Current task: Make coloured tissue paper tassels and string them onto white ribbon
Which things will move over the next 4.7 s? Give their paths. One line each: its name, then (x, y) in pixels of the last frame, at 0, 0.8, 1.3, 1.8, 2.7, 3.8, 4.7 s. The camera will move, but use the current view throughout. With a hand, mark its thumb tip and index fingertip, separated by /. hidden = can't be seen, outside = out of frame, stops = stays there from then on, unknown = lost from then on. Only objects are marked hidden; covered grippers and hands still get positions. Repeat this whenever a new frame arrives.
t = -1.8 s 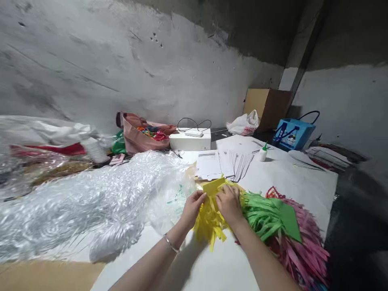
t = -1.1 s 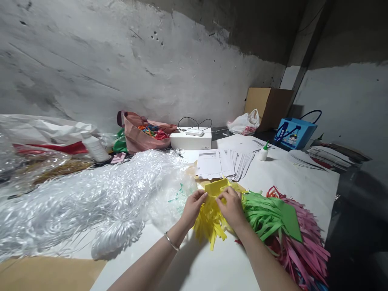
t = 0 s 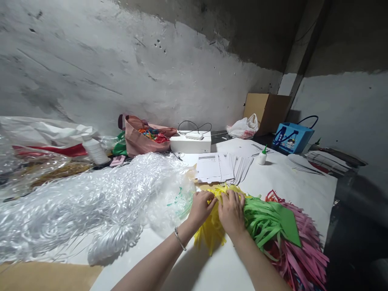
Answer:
yellow fringed tissue paper sheet: (218, 196) (220, 194) (229, 188) (273, 163) (383, 231) outside outside
left hand: (217, 198)/(215, 195) (219, 202)/(218, 198) (203, 191)/(202, 189) (201, 187)/(199, 183) (228, 193)/(226, 185) outside outside
right hand: (222, 200)/(219, 196) (223, 195)/(223, 199) (251, 165)/(254, 168) (295, 152)/(294, 156) outside (186, 279)/(190, 270) outside

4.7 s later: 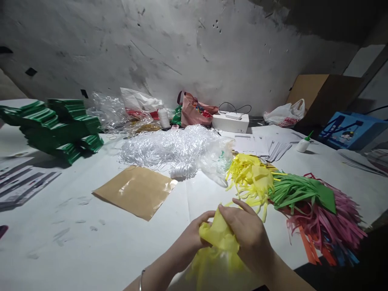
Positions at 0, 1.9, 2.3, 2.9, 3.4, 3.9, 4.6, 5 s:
yellow fringed tissue paper sheet: (218, 238) (223, 247) (221, 254) (228, 253) (226, 249) (229, 238) stops
left hand: (217, 245)/(220, 219) (243, 290)/(251, 273) (198, 271)/(203, 248) (225, 265)/(226, 268) (218, 259)/(218, 259) (215, 238)/(213, 240) (215, 228)/(209, 239) (222, 252)/(231, 245)
right hand: (231, 223)/(217, 205) (232, 253)/(220, 245) (240, 258)/(224, 244) (247, 261)/(230, 249) (240, 265)/(234, 265) (241, 237)/(239, 247) (237, 244)/(232, 241) (242, 255)/(233, 256)

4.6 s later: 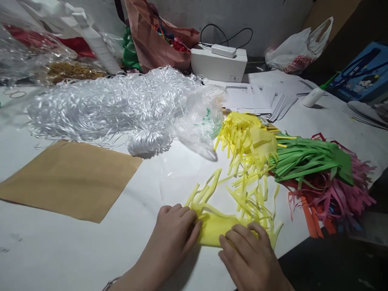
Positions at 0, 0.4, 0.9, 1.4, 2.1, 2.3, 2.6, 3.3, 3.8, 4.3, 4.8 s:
yellow fringed tissue paper sheet: (216, 228) (219, 233) (221, 241) (224, 241) (213, 245) (209, 252) (212, 246) (211, 244) (213, 255) (214, 251) (207, 255)
left hand: (198, 219)/(192, 234) (207, 266)/(220, 251) (201, 256)/(211, 255) (193, 258)/(208, 259) (187, 259)/(202, 257) (188, 269)/(199, 263) (188, 246)/(193, 260) (196, 249)/(204, 242) (195, 264)/(203, 264) (191, 253)/(200, 258) (195, 259)/(205, 264)
right hand: (228, 245)/(222, 238) (235, 261)/(223, 256) (242, 252)/(234, 245) (263, 243)/(254, 245) (254, 259)/(235, 245) (233, 262)/(220, 254) (235, 239)/(234, 248) (224, 252)/(216, 252) (236, 251)/(227, 256) (231, 247)/(225, 248) (216, 255)/(213, 263)

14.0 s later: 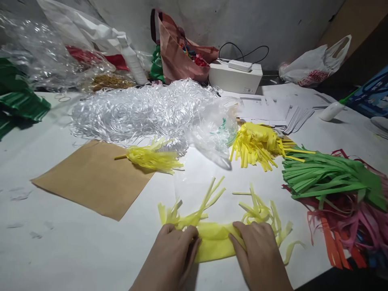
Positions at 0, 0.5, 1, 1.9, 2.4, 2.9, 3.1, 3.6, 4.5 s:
yellow fringed tissue paper sheet: (215, 241) (211, 239) (218, 249) (212, 245) (216, 255) (212, 263) (217, 261) (217, 255) (220, 259)
left hand: (196, 238)/(194, 252) (188, 231)/(192, 241) (201, 265)/(211, 267) (192, 238)/(198, 247) (204, 272)/(210, 275) (197, 265)/(210, 271) (198, 272)/(205, 273) (189, 261)/(197, 270) (197, 260)/(203, 272)
right hand: (234, 236)/(233, 227) (233, 254)/(222, 250) (241, 260)/(228, 258) (228, 253)/(218, 255) (228, 261)/(223, 268) (225, 264)/(221, 272) (242, 261)/(231, 264) (242, 234)/(239, 241) (246, 250)/(239, 258)

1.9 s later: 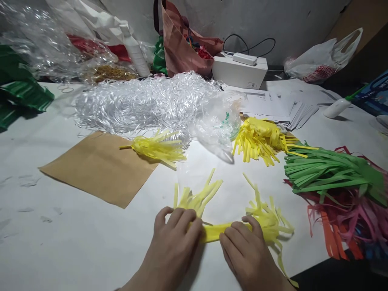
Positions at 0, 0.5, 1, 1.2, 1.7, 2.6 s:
yellow fringed tissue paper sheet: (214, 233) (217, 242) (214, 249) (218, 248) (218, 243) (222, 246)
left hand: (195, 226)/(200, 235) (206, 257)/(212, 260) (200, 250)/(211, 256) (201, 257)/(207, 258) (191, 247)/(199, 255) (199, 247)/(205, 257)
right hand: (229, 241)/(220, 242) (229, 248)/(224, 254) (226, 250)/(222, 258) (243, 249)/(232, 251) (244, 223)/(239, 230) (247, 238)/(240, 246)

